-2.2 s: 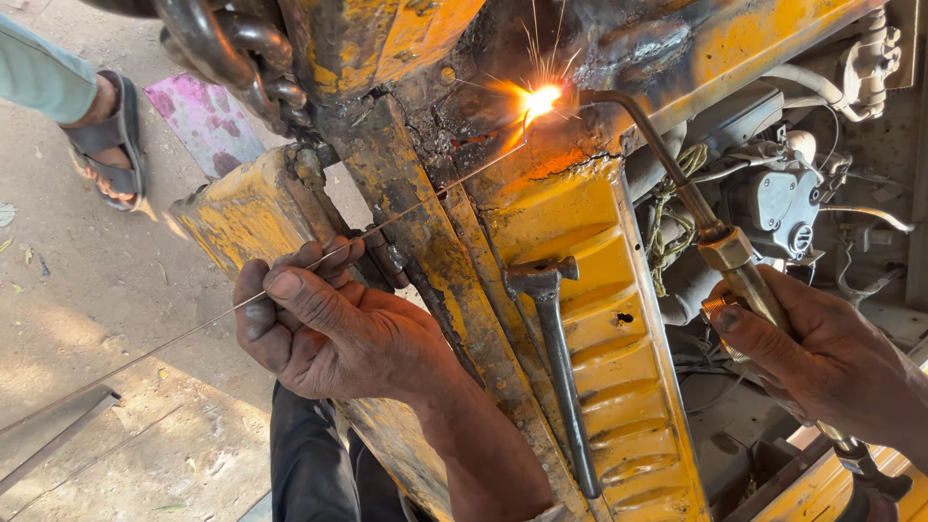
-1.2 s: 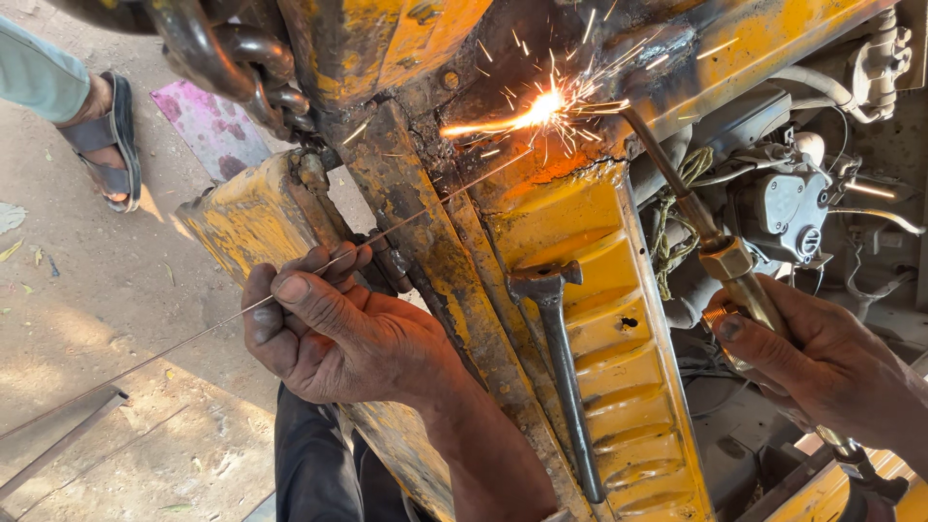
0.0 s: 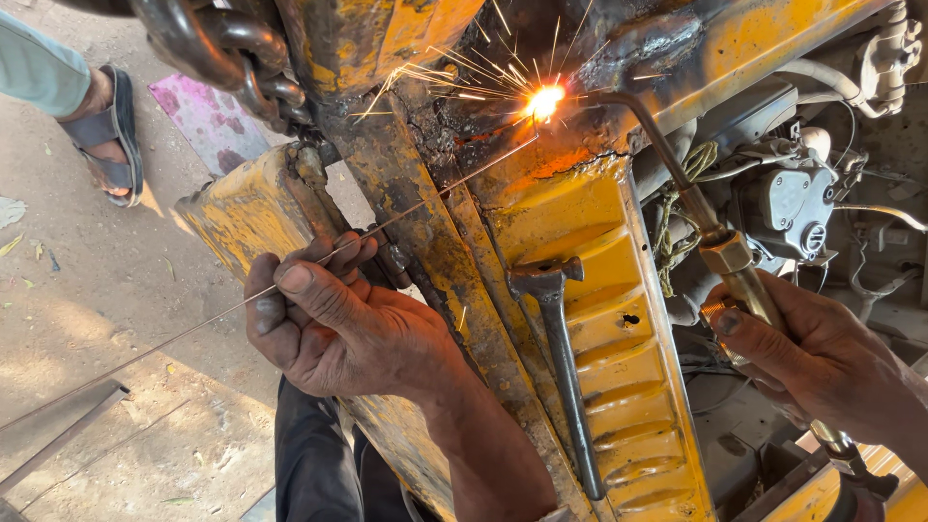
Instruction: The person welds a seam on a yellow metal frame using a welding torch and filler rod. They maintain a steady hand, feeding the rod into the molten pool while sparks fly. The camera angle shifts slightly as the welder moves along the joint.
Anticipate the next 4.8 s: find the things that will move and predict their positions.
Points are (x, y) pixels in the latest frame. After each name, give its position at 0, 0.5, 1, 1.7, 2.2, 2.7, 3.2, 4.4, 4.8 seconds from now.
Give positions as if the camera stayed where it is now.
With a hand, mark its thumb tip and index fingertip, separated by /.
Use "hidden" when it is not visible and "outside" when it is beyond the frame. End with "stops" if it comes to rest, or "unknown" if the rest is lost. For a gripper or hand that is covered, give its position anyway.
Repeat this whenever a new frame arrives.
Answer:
left hand: (289, 272)/(263, 256) (290, 275)/(264, 259) (286, 273)/(271, 261) (289, 271)/(276, 257) (292, 267)/(276, 257) (291, 266)/(280, 256) (294, 262)/(273, 252) (294, 261)/(279, 254) (298, 256)/(287, 254)
right hand: (723, 320)/(721, 323) (722, 317)/(713, 319) (726, 321)/(710, 321) (718, 315)/(711, 322) (730, 312)/(713, 314) (726, 323)/(705, 317) (722, 323)/(703, 319) stops

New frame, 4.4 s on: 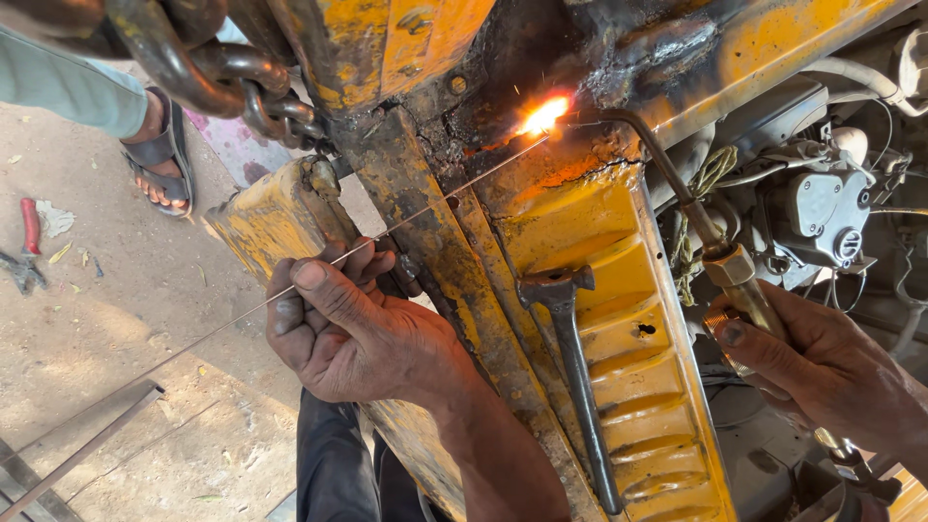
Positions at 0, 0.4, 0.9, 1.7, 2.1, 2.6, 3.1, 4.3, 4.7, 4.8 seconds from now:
left hand: (302, 272)/(290, 265) (306, 267)/(298, 264) (303, 263)/(304, 261) (306, 265)/(303, 263) (310, 265)/(306, 263) (309, 261)/(310, 259) (310, 263)/(309, 260) (317, 269)/(309, 266) (320, 264)/(328, 265) (324, 270)/(317, 271)
right hand: (734, 334)/(723, 336) (729, 326)/(721, 334) (735, 334)/(714, 325) (721, 332)/(710, 331) (726, 333)/(712, 325) (723, 351)/(735, 351) (715, 354)/(733, 353) (711, 359)/(730, 358) stops

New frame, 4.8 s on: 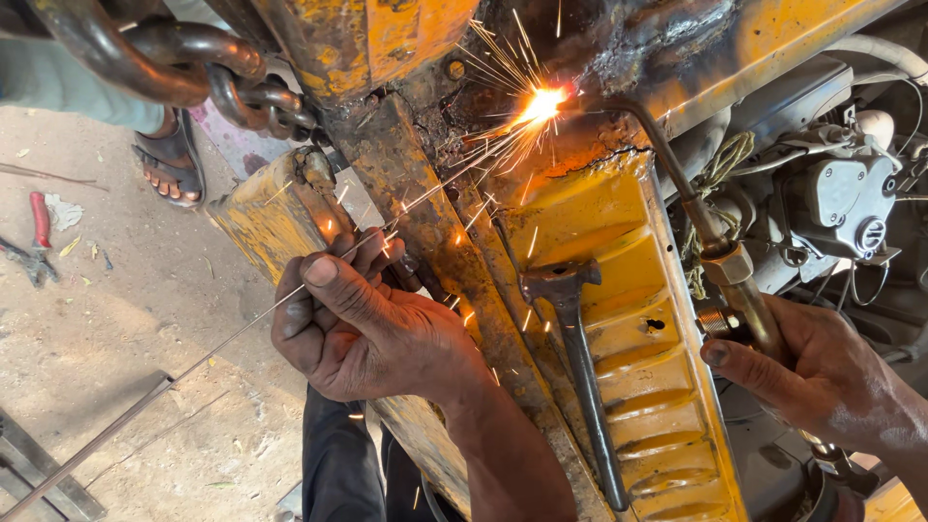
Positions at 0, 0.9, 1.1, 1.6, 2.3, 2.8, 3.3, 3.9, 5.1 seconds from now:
brass gas welding torch: (726, 264) (727, 265) (724, 268) (721, 265) (718, 265) (716, 266) (712, 268) stops
thin copper-colored filler rod: (289, 296) (296, 299) (296, 300) (300, 304) (298, 307) (296, 312) stops
left hand: (315, 266)/(310, 266) (317, 268)/(308, 271) (317, 274)/(313, 276) (320, 275)/(306, 286) (318, 278)/(305, 288) (315, 282)/(300, 294) (314, 282)/(298, 295) (320, 282)/(303, 300) (326, 283)/(304, 300)
right hand: (719, 352)/(747, 354) (719, 354)/(743, 353) (717, 357)/(734, 355) (715, 353)/(730, 352) (710, 351)/(731, 350) (711, 350)/(728, 349) (707, 351)/(725, 351) stops

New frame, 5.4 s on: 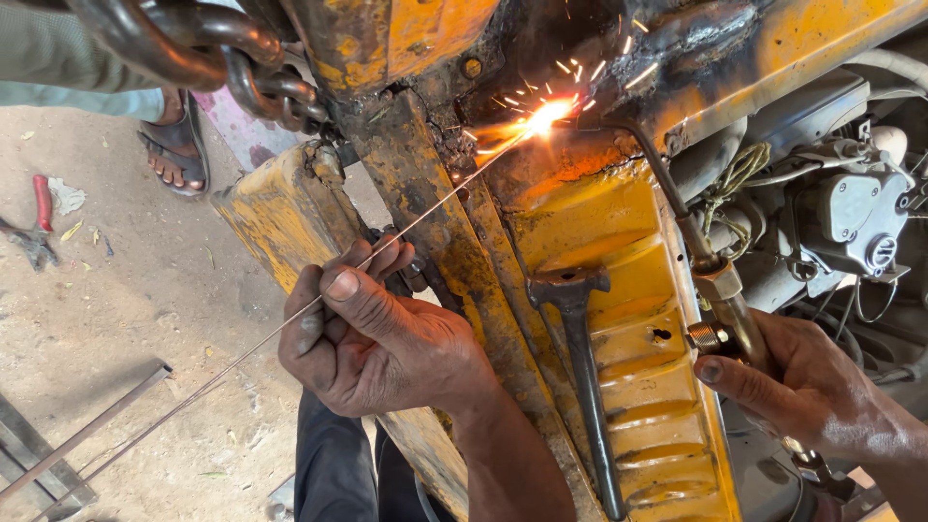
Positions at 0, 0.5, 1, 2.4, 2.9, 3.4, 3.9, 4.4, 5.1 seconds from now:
left hand: (335, 280)/(322, 296) (335, 275)/(317, 292) (350, 271)/(326, 282) (349, 262)/(337, 268) (349, 259)/(330, 263) (349, 259)/(330, 262) (357, 251)/(342, 252) (357, 251)/(344, 254) (360, 250)/(347, 258)

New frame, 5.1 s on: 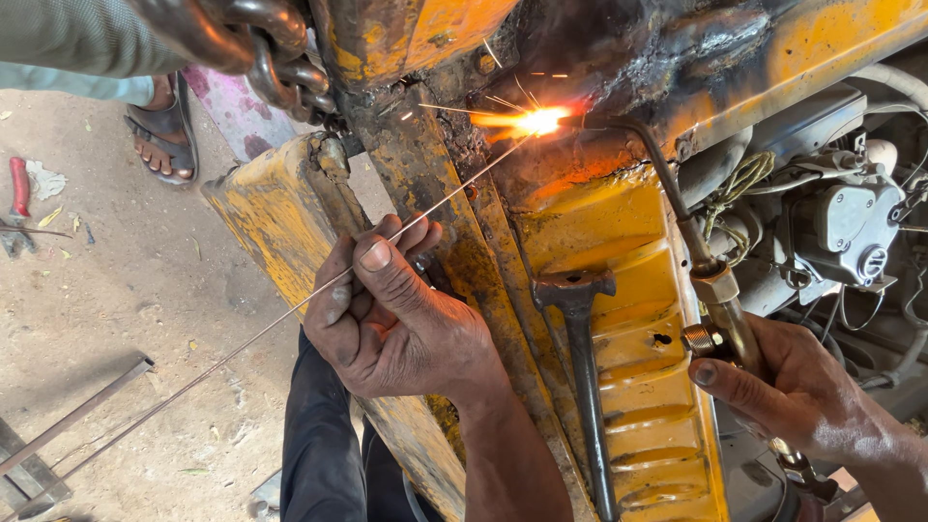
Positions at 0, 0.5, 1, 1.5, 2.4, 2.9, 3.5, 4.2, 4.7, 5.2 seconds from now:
brass gas welding torch: (715, 284) (711, 287) (710, 286) (710, 283) (705, 305) (699, 298) stops
thin copper-colored filler rod: (294, 309) (294, 308) (293, 309) (291, 310) (304, 324) (294, 323) (285, 328) (274, 329) (273, 330) (266, 333)
left hand: (369, 249)/(352, 257) (372, 248)/(356, 251) (372, 245)/(358, 252) (379, 243)/(363, 261) (316, 315)/(275, 301) (311, 310)/(287, 293) (318, 304)/(295, 289) (330, 292)/(297, 278) stops
right hand: (707, 367)/(720, 367) (707, 370)/(719, 371) (703, 367)/(713, 369) (702, 367)/(712, 365) (695, 360)/(676, 355) (691, 351)/(664, 345) (688, 353)/(662, 342) (680, 344)/(664, 347) (682, 363)/(671, 345) (673, 376)/(678, 373)

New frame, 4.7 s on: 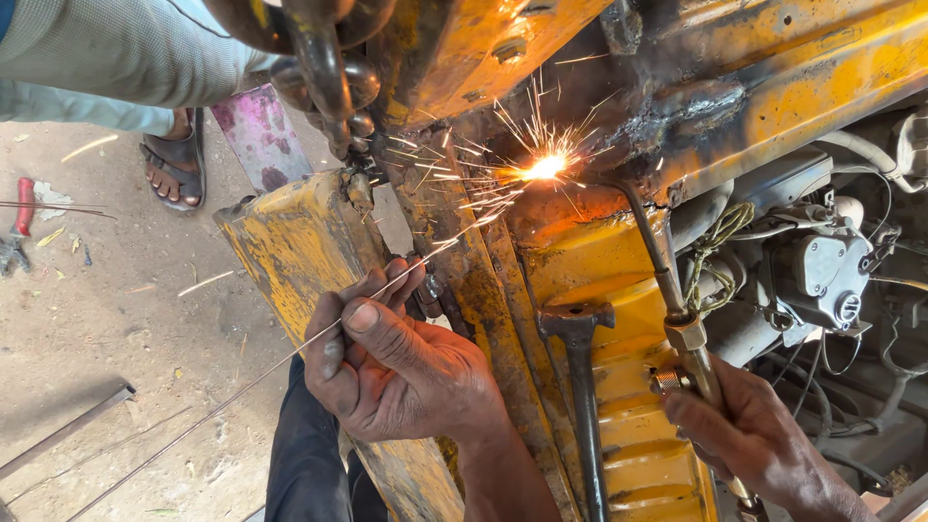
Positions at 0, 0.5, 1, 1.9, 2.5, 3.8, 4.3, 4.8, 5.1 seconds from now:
left hand: (351, 314)/(319, 300) (354, 315)/(325, 302) (356, 312)/(325, 298) (361, 307)/(337, 293) (358, 310)/(331, 296) (367, 300)/(334, 287) (369, 299)/(335, 286) (365, 312)/(344, 294) (366, 310)/(345, 291)
right hand: (677, 398)/(665, 380) (669, 410)/(673, 409) (672, 404)/(679, 411) (672, 409)/(692, 424) (663, 409)/(678, 415) (661, 409)/(666, 404) (671, 415)/(689, 426) (658, 408)/(672, 416) (658, 408)/(673, 418)

